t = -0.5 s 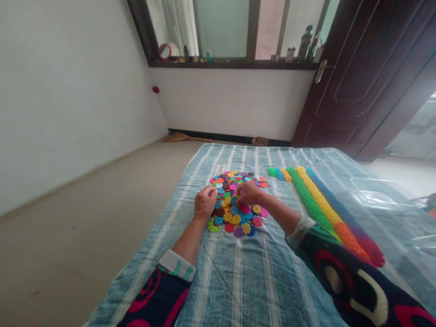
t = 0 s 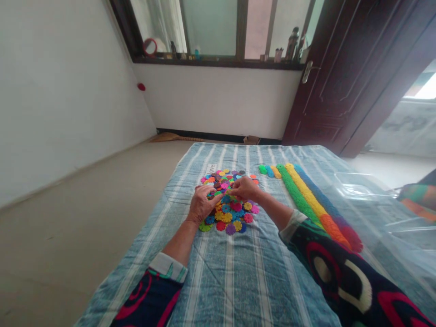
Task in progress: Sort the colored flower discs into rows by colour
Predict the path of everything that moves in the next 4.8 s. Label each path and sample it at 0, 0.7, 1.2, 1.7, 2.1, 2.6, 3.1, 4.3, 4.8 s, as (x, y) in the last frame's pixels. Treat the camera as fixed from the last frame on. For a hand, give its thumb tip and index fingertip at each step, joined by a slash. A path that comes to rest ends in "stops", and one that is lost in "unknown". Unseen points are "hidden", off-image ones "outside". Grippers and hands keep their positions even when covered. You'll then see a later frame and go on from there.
lime green flower disc: (226, 193) (324, 221) (328, 234) (325, 242) (326, 242) (330, 249) (330, 249) hidden hidden
lime green flower disc: (205, 227) (205, 227) (205, 227) (205, 227) (205, 227) (205, 227) (195, 230) (328, 231) (329, 238)
left hand: (219, 194)/(217, 194) (215, 189)/(213, 189) (215, 190)/(213, 188) (215, 190)/(213, 189) (215, 190)/(213, 190) (211, 189)/(212, 190) (201, 186)/(204, 188) (202, 183)/(202, 184) unknown
right hand: (228, 192)/(235, 195) (330, 226)/(333, 231) (333, 237)/(330, 238) (332, 253)/(328, 247) (330, 248)/(329, 243) (261, 254)/(264, 254) (201, 231)/(203, 236) (331, 235)/(327, 241) (330, 239)/(324, 235)

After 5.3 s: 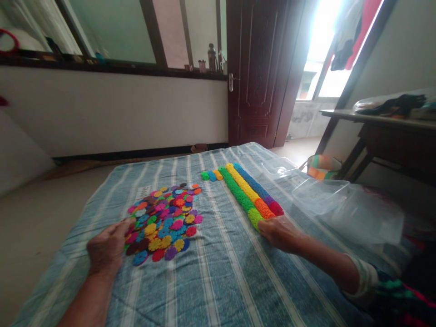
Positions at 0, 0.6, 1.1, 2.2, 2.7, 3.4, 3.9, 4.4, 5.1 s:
yellow flower disc: hidden hidden hidden (158, 231) (158, 231) (158, 231) (158, 228) (171, 214) (167, 220)
right hand: (262, 231)/(264, 235) (225, 265)/(227, 264) (171, 231)/(177, 223) (173, 241)/(169, 243) (186, 227)/(182, 228) (171, 235)/(172, 236) (169, 233)/(173, 236) (178, 215)/(178, 222) (173, 217)/(172, 226)

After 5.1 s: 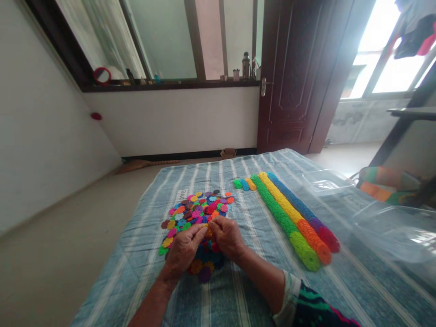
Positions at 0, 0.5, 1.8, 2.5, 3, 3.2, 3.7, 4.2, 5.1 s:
yellow flower disc: (208, 231) (206, 232) (252, 185) (250, 186) (251, 191) (251, 191) (251, 191) (251, 191) hidden
yellow flower disc: hidden hidden (231, 246) (231, 246) (231, 246) (231, 246) (233, 246) (234, 247) (253, 187)
left hand: (207, 228)/(211, 229) (206, 227)/(212, 229) (168, 225)/(171, 224) (172, 225)/(175, 225) stops
right hand: (210, 223)/(209, 233) (209, 230)/(206, 233) (257, 187)/(255, 187) (255, 189)/(250, 187) (228, 232)/(223, 230) (230, 242)/(225, 241) (236, 247)/(232, 245) (237, 244)/(235, 244) (257, 187)/(256, 189)

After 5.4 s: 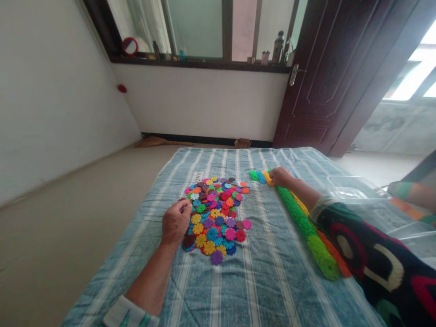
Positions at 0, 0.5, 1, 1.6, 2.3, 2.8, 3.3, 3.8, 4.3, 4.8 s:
yellow flower disc: (220, 221) (220, 221) (220, 221) (220, 221) (225, 218) (271, 181) (272, 184) (272, 186) stops
right hand: (275, 180)/(271, 181) (257, 202)/(254, 201) (232, 238)/(233, 234) (231, 244)/(235, 236) (227, 225)/(229, 228) (272, 180)/(272, 183) (272, 181)/(271, 182) (265, 190)/(264, 190) (227, 247)/(220, 244) (225, 252)/(220, 250)

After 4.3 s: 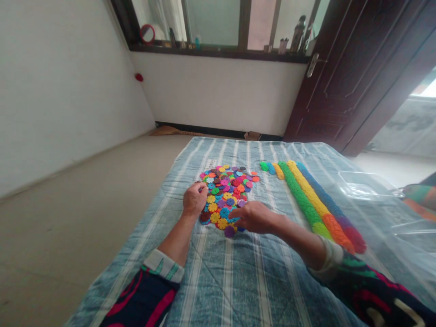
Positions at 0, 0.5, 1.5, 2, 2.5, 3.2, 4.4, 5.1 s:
yellow flower disc: (232, 227) (230, 226) (282, 172) (281, 174) (281, 178) (281, 178) hidden hidden
yellow flower disc: (222, 223) (222, 223) (222, 223) (222, 223) (222, 223) (219, 226) (280, 173) (281, 175)
right hand: (237, 223)/(230, 221) (235, 227)/(230, 226) (284, 172)/(283, 174) (283, 174)/(281, 174) (242, 206)/(239, 207) (221, 229)/(226, 229) (282, 173)/(281, 174) (282, 178)/(277, 178)

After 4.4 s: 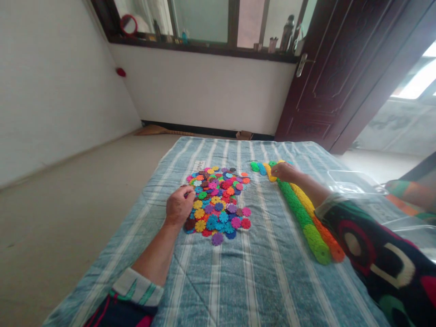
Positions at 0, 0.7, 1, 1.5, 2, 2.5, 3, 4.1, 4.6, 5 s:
blue flower disc: (213, 222) (213, 222) (213, 222) (213, 222) (210, 223) (223, 200) (264, 170) stops
right hand: (274, 174)/(272, 175) (273, 180)/(269, 179) (272, 180)/(268, 179) (225, 219)/(220, 218) (214, 227)/(213, 224) (229, 201)/(229, 207) (265, 171)/(263, 171) (265, 175)/(260, 170) (265, 175)/(260, 171) (246, 194)/(242, 191)

